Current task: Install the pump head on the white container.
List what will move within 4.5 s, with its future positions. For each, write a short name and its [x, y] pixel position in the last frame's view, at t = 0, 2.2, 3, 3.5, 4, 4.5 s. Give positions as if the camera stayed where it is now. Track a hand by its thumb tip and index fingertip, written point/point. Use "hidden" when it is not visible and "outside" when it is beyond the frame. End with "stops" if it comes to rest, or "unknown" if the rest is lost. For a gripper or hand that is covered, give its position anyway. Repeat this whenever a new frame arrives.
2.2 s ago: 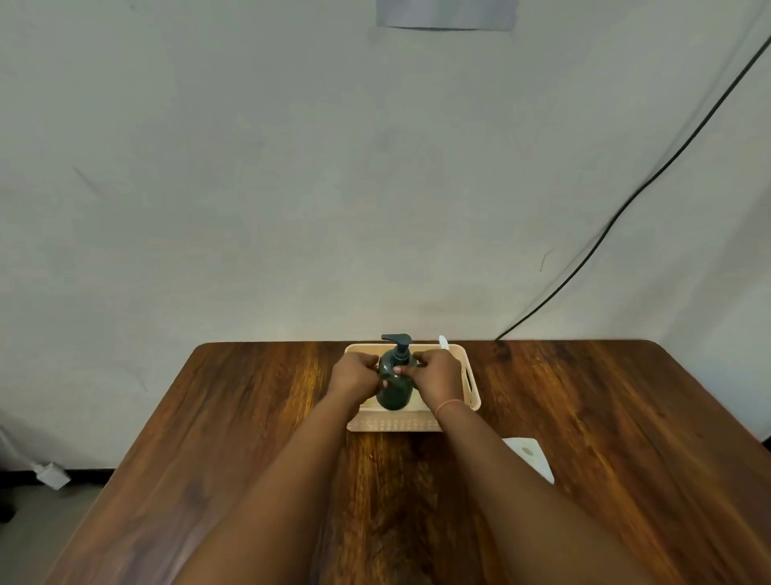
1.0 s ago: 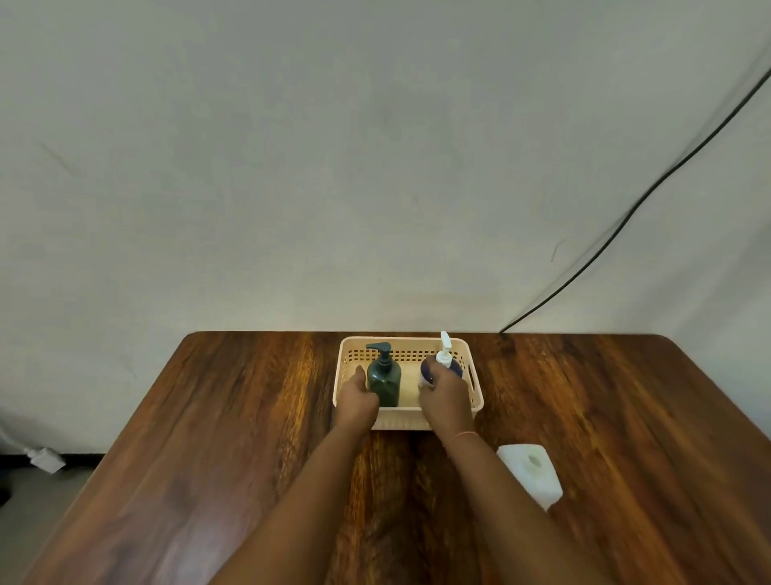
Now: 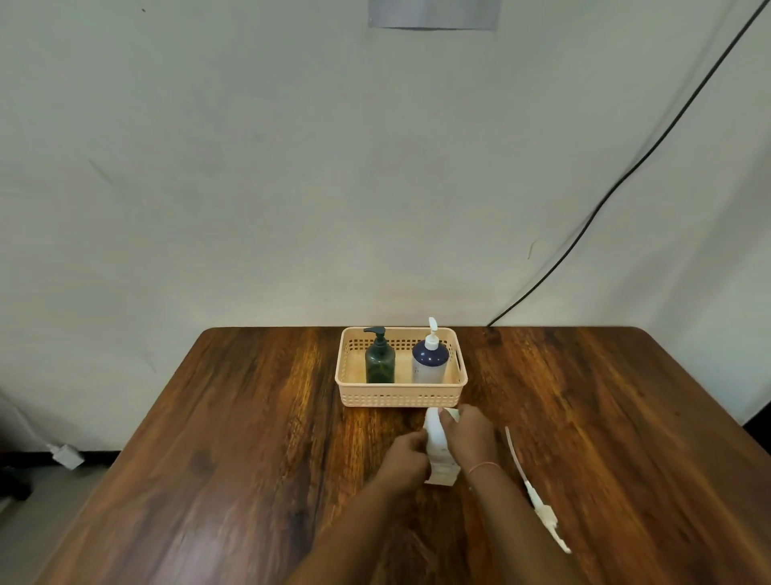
white rectangular container: [441, 447] [407, 454] stops
white pump head with tube: [545, 515] [524, 475] [473, 433] [418, 412] [413, 421] [407, 413]
left hand: [430, 466]/[443, 439] [402, 446]/[383, 405] [404, 448]/[385, 407] [407, 448]/[387, 405] [408, 455]/[388, 409] [406, 445]/[390, 398]
right hand: [443, 404]/[453, 411] [521, 473]/[521, 471] [474, 422]/[474, 421] [412, 391]/[417, 390] [408, 402]/[408, 404] [403, 430]/[402, 404]

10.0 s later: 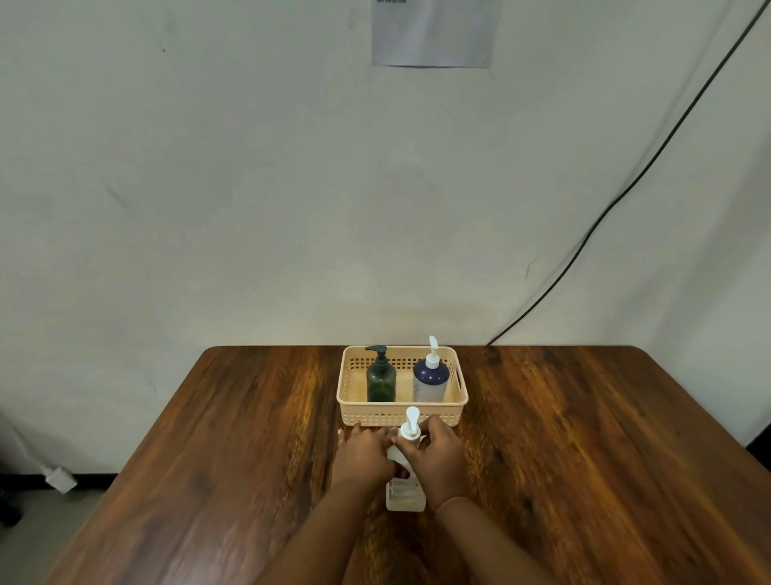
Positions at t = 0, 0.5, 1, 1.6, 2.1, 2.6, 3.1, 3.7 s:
white rectangular container: [406, 475] [406, 475] [406, 474] [406, 475] [405, 473] [408, 468] [483, 444] [493, 390]
white pump head with tube: [410, 429] [410, 429] [410, 429] [411, 429] [410, 429] [414, 428] [490, 405] [501, 358]
left hand: [405, 463]/[393, 423] [405, 465]/[393, 420] [404, 464]/[392, 418] [404, 464]/[392, 419] [402, 463]/[393, 419] [411, 467]/[400, 447] [488, 444]/[471, 425] [496, 393]/[487, 376]
right hand: [395, 437]/[414, 437] [399, 451]/[418, 440] [396, 448]/[408, 427] [396, 446]/[408, 425] [393, 446]/[407, 427] [408, 457]/[423, 434] [485, 435]/[494, 426] [497, 381]/[504, 376]

